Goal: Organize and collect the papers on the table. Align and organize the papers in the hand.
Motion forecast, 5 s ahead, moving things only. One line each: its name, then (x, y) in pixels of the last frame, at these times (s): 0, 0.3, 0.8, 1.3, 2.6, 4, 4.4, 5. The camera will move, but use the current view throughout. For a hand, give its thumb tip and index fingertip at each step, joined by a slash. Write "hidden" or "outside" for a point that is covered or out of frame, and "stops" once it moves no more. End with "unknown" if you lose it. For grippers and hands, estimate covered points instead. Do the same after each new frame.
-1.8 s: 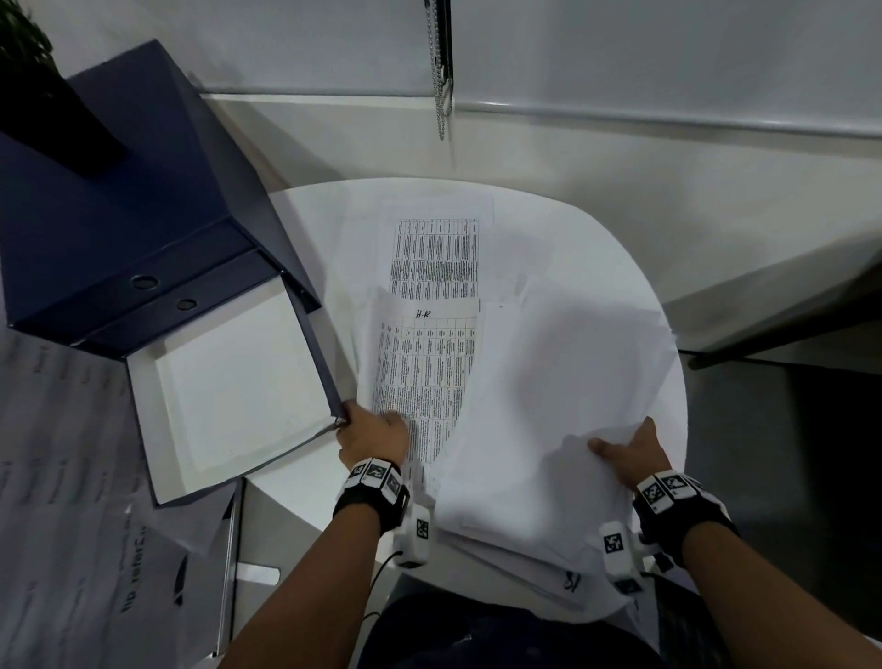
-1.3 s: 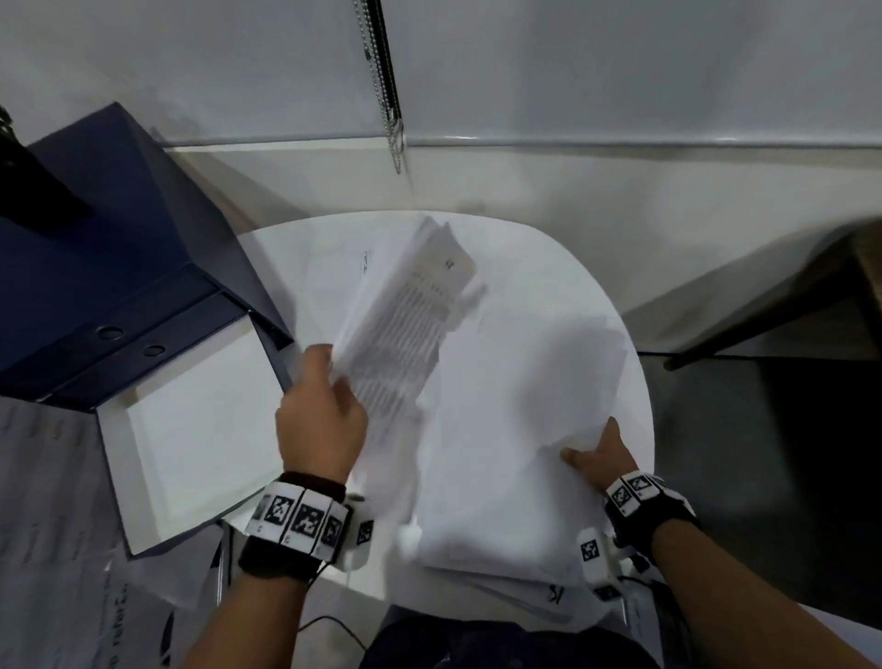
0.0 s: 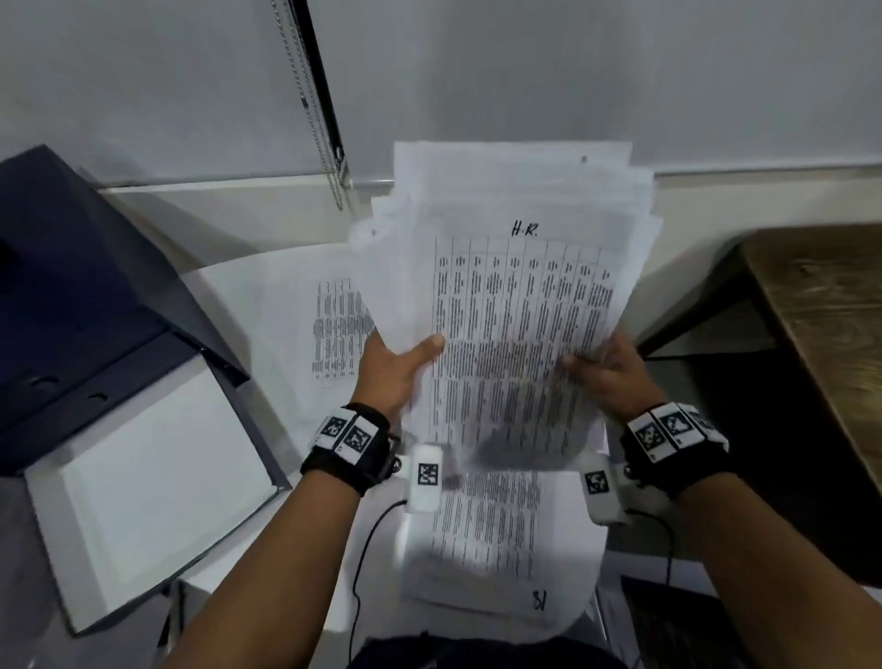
printed paper stack marked H.R: (510, 310) (506, 313) (597, 358) (583, 439) (487, 454) (481, 455) (489, 461) (470, 439)
paper stack with printed table: (335, 328) (335, 328) (335, 328) (335, 328) (335, 328) (365, 292) (360, 242) hidden
printed sheets with handwriting at both ends: (489, 531) (489, 531) (489, 531) (479, 510) hidden hidden hidden hidden
left hand: (444, 338)/(407, 321) (439, 350)/(421, 324) (442, 431)/(418, 447) (450, 486)/(419, 457) (443, 425)/(411, 403) (319, 352)/(304, 347) (302, 316)/(293, 296) (404, 417)/(379, 409)
right hand: (559, 362)/(559, 327) (537, 357)/(537, 345) (617, 379)/(627, 368) (610, 462)/(614, 459) (519, 423)/(532, 420) (515, 439)/(532, 425) (515, 441)/(530, 427) (515, 440)/(536, 421)

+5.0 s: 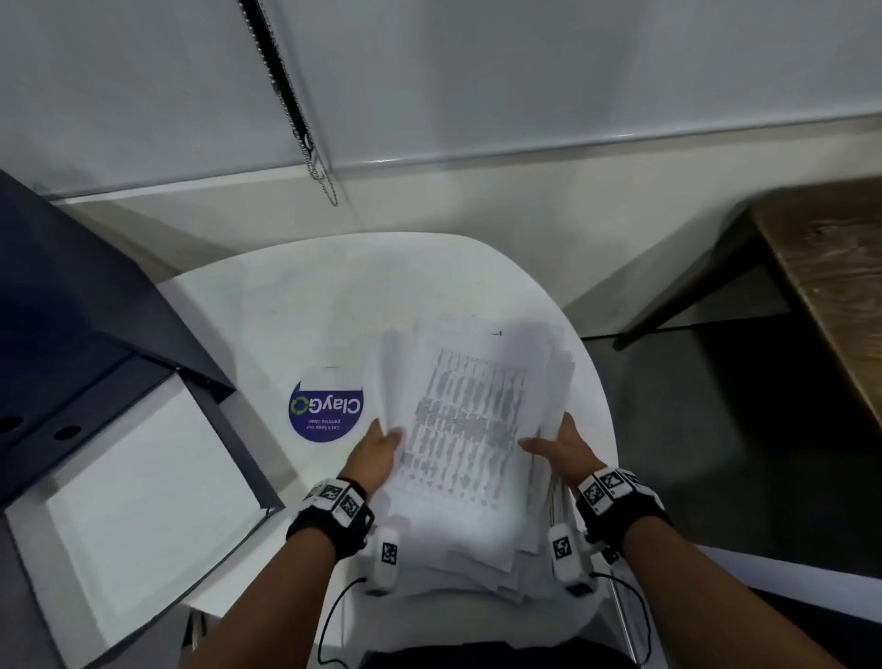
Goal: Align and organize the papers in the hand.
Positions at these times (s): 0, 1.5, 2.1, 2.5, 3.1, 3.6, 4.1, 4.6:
printed paper stack marked H.R: (469, 441) (465, 348) (454, 352) (447, 350) (449, 372) (450, 351) (451, 345) (449, 353)
left hand: (398, 424)/(373, 415) (358, 375)/(346, 330) (320, 387)/(314, 327) (318, 367)/(321, 315) (275, 293)/(345, 293) (304, 320)/(325, 324) (291, 304)/(339, 305) (366, 358)/(341, 296)
right hand: (516, 441)/(539, 416) (514, 378)/(543, 384) (534, 373)/(532, 334) (539, 367)/(534, 334) (522, 380)/(508, 340) (518, 350)/(525, 328) (516, 352)/(514, 335) (511, 359)/(509, 327)

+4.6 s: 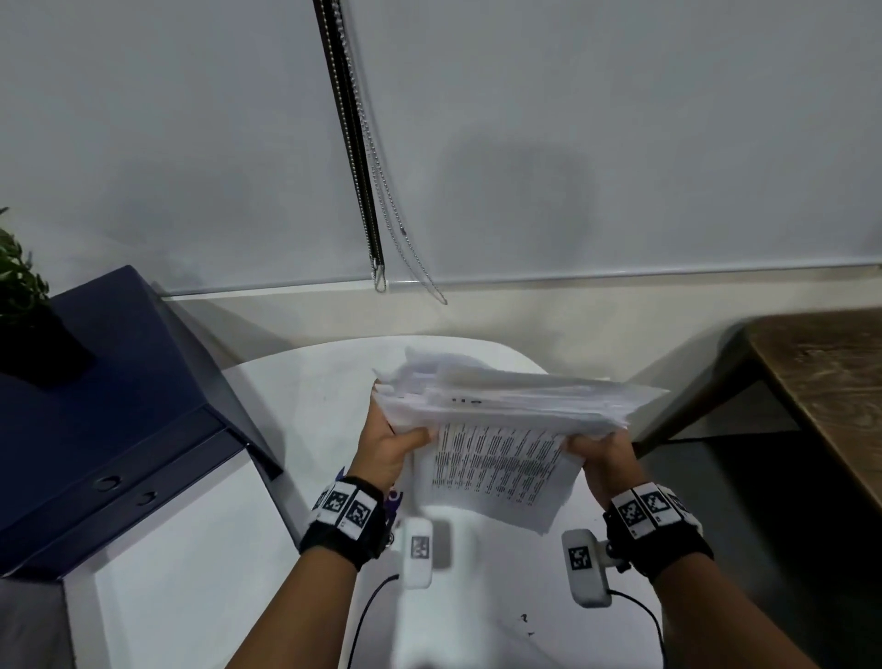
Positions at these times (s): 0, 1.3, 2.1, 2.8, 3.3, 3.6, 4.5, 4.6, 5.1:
printed paper stack marked H.R: (503, 439) (505, 437) (499, 443) (497, 449) (501, 442) (495, 436) (485, 423) (484, 418) (485, 414)
left hand: (434, 439)/(412, 386) (426, 399)/(403, 382) (419, 384)/(413, 388) (403, 385)/(409, 392) (424, 387)/(410, 370) (442, 435)/(420, 395) (421, 450)/(404, 407) (425, 441)/(404, 402) (428, 429)/(408, 390)
right hand: (556, 447)/(554, 419) (604, 364)/(602, 371) (580, 370)/(578, 383) (584, 380)/(581, 387) (558, 432)/(565, 407) (544, 430)/(574, 396) (539, 452)/(560, 399) (539, 447)/(559, 397) (534, 430)/(553, 393)

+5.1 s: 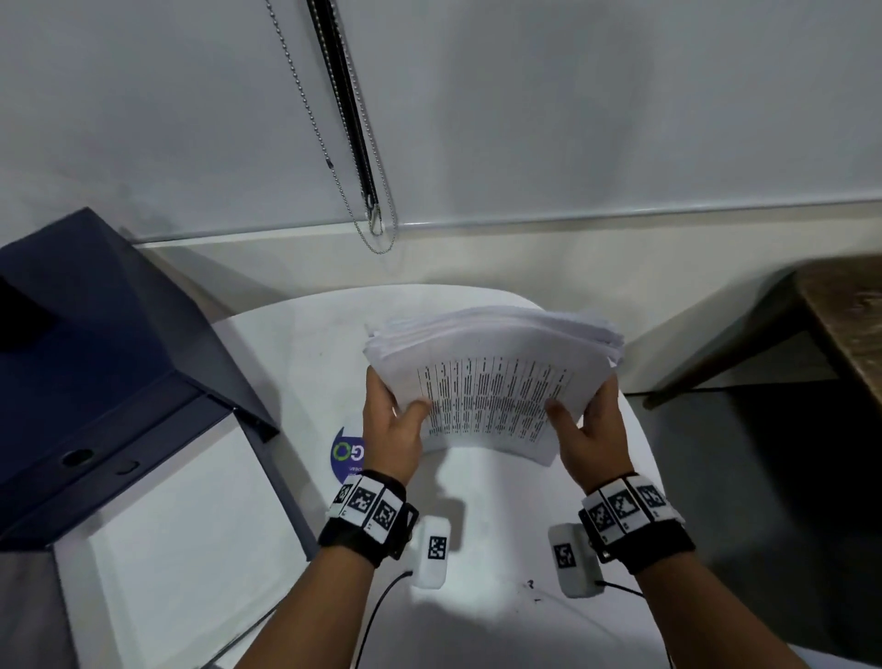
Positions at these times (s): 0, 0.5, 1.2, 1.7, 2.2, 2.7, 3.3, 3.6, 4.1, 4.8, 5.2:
printed paper stack marked H.R: (493, 382) (488, 374) (483, 370) (484, 361) (485, 369) (485, 370) (492, 378) (487, 374) (482, 373) (483, 378) (484, 403)
left hand: (427, 399)/(403, 354) (400, 339)/(390, 318) (396, 336)/(388, 319) (414, 328)/(380, 302) (373, 316)/(390, 315) (382, 312)/(396, 307) (397, 316)/(394, 325) (379, 317)/(396, 325) (344, 313)/(391, 291) (394, 327)/(387, 308) (314, 313)/(382, 343)
right hand: (550, 401)/(574, 360) (572, 366)/(601, 329) (565, 342)/(576, 327) (556, 351)/(588, 307) (569, 346)/(586, 326) (574, 329)/(571, 330) (580, 313)/(572, 325) (580, 311)/(568, 328) (583, 310)/(569, 323) (579, 310)/(569, 326) (592, 300)/(599, 351)

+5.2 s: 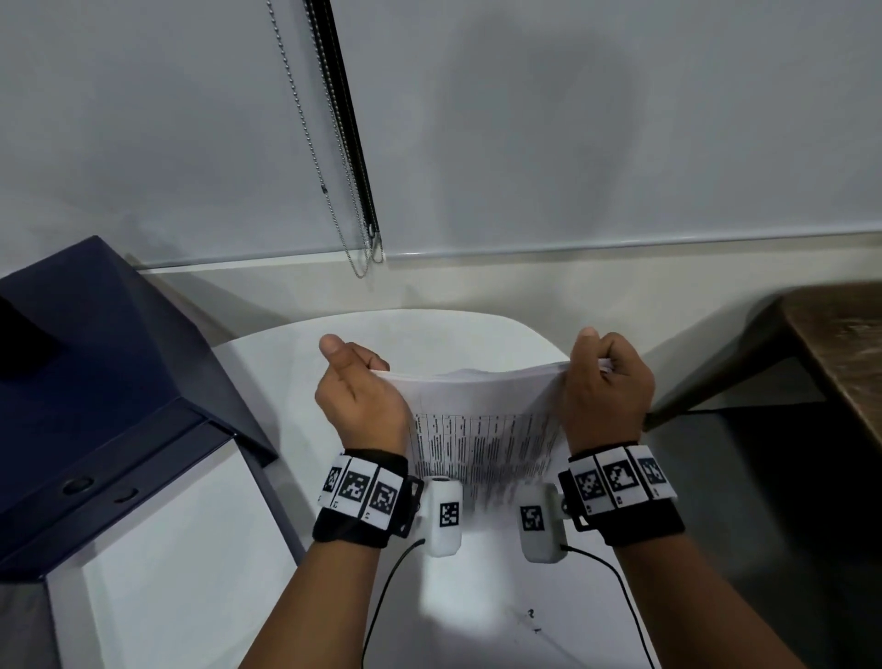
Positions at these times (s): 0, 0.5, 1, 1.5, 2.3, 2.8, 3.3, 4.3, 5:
printed paper stack marked H.R: (485, 432) (484, 428) (472, 401) (471, 402) (474, 383) (476, 378) (471, 367) (468, 396) (467, 395)
left hand: (322, 345)/(386, 373) (429, 416)/(410, 382) (407, 401)/(384, 387) (404, 435)/(405, 399) (408, 411)/(405, 404) (417, 429)/(414, 405) (391, 349)/(385, 342) (344, 316)/(386, 353) (352, 319)/(381, 346)
right hand: (587, 332)/(595, 381) (595, 324)/(597, 371) (549, 414)/(552, 381) (529, 436)/(549, 394) (527, 416)/(543, 374) (522, 424)/(534, 376) (535, 366)/(558, 330) (563, 313)/(552, 347) (568, 316)/(556, 350)

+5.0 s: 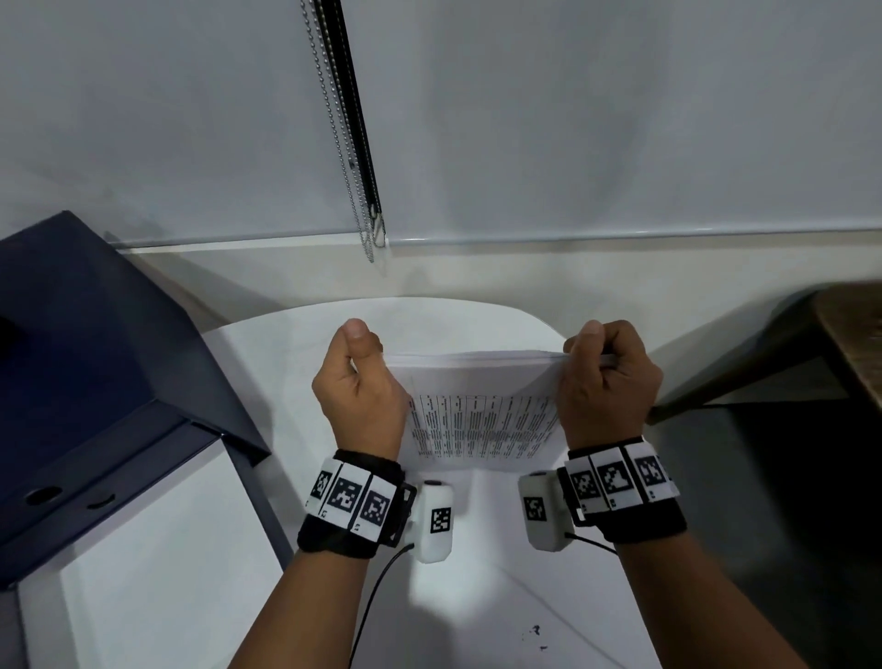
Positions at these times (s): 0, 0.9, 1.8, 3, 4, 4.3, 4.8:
printed paper stack marked H.R: (480, 411) (489, 436) (497, 427) (507, 441) (507, 430) (500, 434) (488, 482)
left hand: (349, 322)/(382, 350) (367, 432)/(365, 384) (419, 452)/(394, 433) (380, 404)/(380, 407) (388, 398)/(410, 363) (462, 392)/(524, 347) (421, 450)/(408, 392)
right hand: (600, 323)/(582, 359) (606, 439)/(614, 399) (586, 457)/(598, 433) (631, 417)/(629, 415) (585, 421)/(614, 355) (522, 413)/(528, 391) (560, 441)/(559, 409)

